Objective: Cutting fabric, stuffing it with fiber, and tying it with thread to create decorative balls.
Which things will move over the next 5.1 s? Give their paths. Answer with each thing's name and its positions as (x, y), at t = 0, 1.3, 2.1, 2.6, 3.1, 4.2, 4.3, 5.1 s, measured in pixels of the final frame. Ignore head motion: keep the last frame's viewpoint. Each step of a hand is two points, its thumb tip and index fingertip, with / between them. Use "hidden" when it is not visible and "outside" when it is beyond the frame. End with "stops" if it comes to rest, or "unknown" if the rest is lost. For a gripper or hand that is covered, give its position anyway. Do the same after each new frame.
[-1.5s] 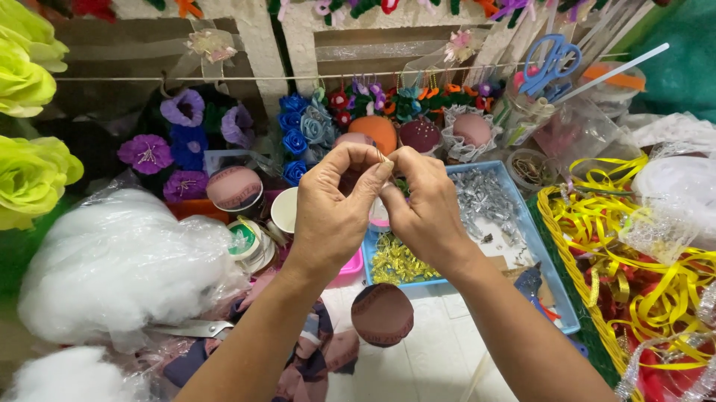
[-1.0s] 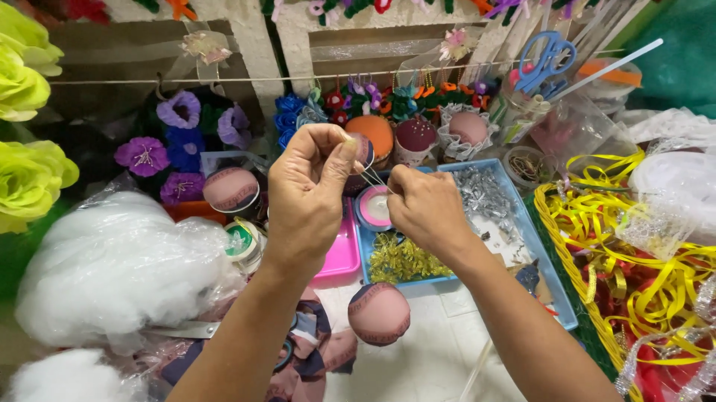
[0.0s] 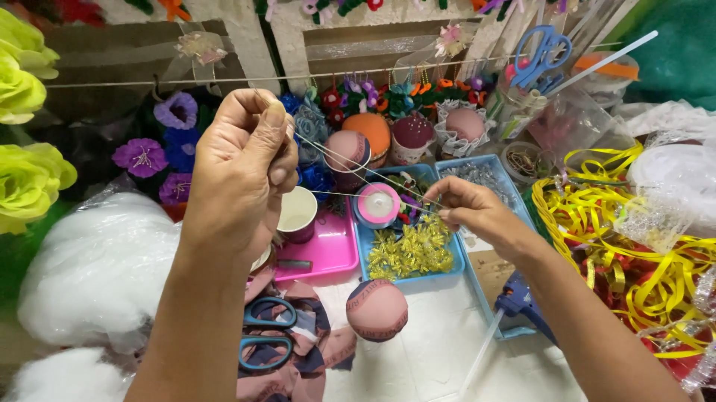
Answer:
thin white thread: (364, 171) (353, 156) (360, 128) (375, 157) (376, 153) (375, 183) (379, 171) (412, 193)
left hand: (282, 106)/(275, 117) (334, 99)/(328, 105) (312, 57)/(307, 66) (269, 70)/(263, 82) (381, 141)/(376, 149) (368, 167)/(369, 172) (368, 169)/(369, 175) (327, 169)/(327, 173)
right hand: (446, 212)/(429, 202) (442, 182)/(420, 153) (390, 194)/(370, 173) (506, 194)/(493, 186) (407, 139)/(382, 136) (383, 180)/(380, 188) (390, 176)/(385, 184) (441, 125)/(444, 125)

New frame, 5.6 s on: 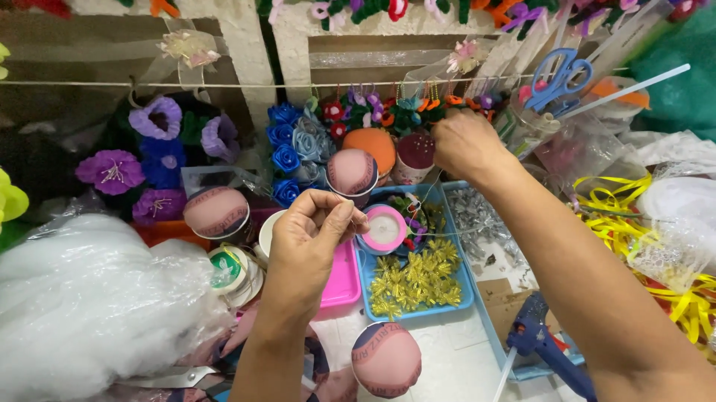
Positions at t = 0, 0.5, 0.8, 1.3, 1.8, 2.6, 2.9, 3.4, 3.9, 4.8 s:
thin white thread: (422, 223) (420, 229) (417, 228) (374, 213) (369, 220) (383, 232) (370, 223) (373, 217) (394, 187) (380, 193)
left hand: (349, 203)/(347, 207) (355, 207)/(353, 210) (359, 209)/(358, 211) (363, 210)/(360, 209) (352, 208)/(350, 209) (316, 198)/(314, 201) (357, 209)/(355, 212) (367, 213)/(364, 218) (347, 206)/(346, 213) (342, 206)/(342, 211)
right hand: (442, 148)/(449, 147) (437, 150)/(446, 150) (433, 155)/(444, 153) (382, 198)/(375, 202) (378, 239)/(361, 204) (443, 253)/(440, 259) (401, 221)/(383, 201) (379, 227)/(377, 230) (449, 151)/(455, 154) (416, 152)/(425, 160)

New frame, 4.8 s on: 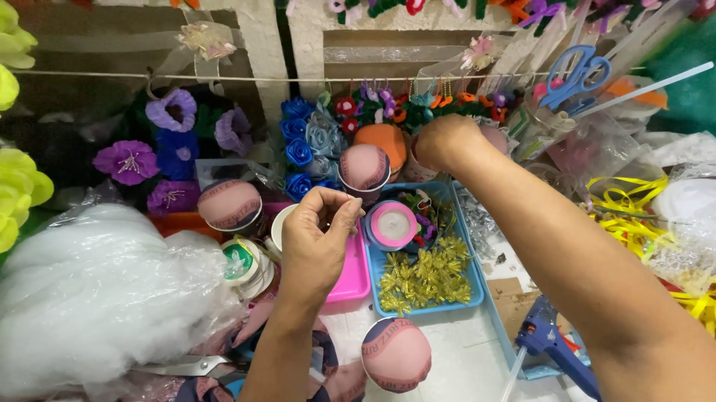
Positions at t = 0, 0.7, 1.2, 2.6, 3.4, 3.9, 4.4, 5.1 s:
thin white thread: (392, 188) (370, 196) (429, 182) (411, 162) (447, 192) (475, 190) (478, 206) (466, 219)
left hand: (356, 200)/(356, 205) (360, 196)/(359, 194) (382, 220)/(401, 226) (370, 220)/(385, 229) (385, 254)/(366, 229) (437, 224)/(434, 199) (445, 213)/(458, 186) (457, 196)/(462, 195)
right hand: (428, 148)/(436, 156) (375, 198)/(369, 218) (462, 95)/(468, 110) (436, 98)/(456, 105) (448, 179)/(447, 184) (478, 162)/(469, 176) (532, 158)/(478, 188) (474, 276)/(450, 257)

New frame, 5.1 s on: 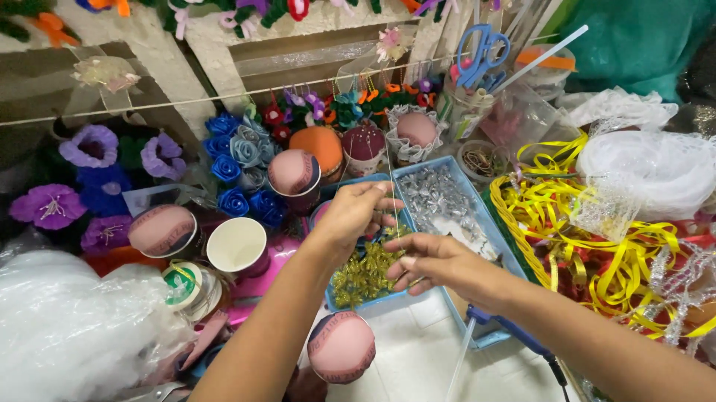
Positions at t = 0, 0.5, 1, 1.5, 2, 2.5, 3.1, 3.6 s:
thin white thread: (395, 207) (386, 198) (382, 194) (385, 179) (386, 175) (378, 164) (388, 159) (377, 159)
left hand: (384, 186)/(393, 185) (385, 180)/(393, 181) (383, 187)/(388, 187) (386, 189)/(392, 190) (387, 192)/(392, 192) (372, 167)/(371, 168) (385, 141)/(390, 146) (369, 164)/(381, 171)
right hand: (404, 261)/(385, 246) (422, 383)/(396, 369) (415, 180)/(413, 182) (385, 137)/(385, 144) (385, 140)/(382, 142) (388, 140)/(387, 142) (396, 143)/(393, 142) (401, 135)/(397, 134)

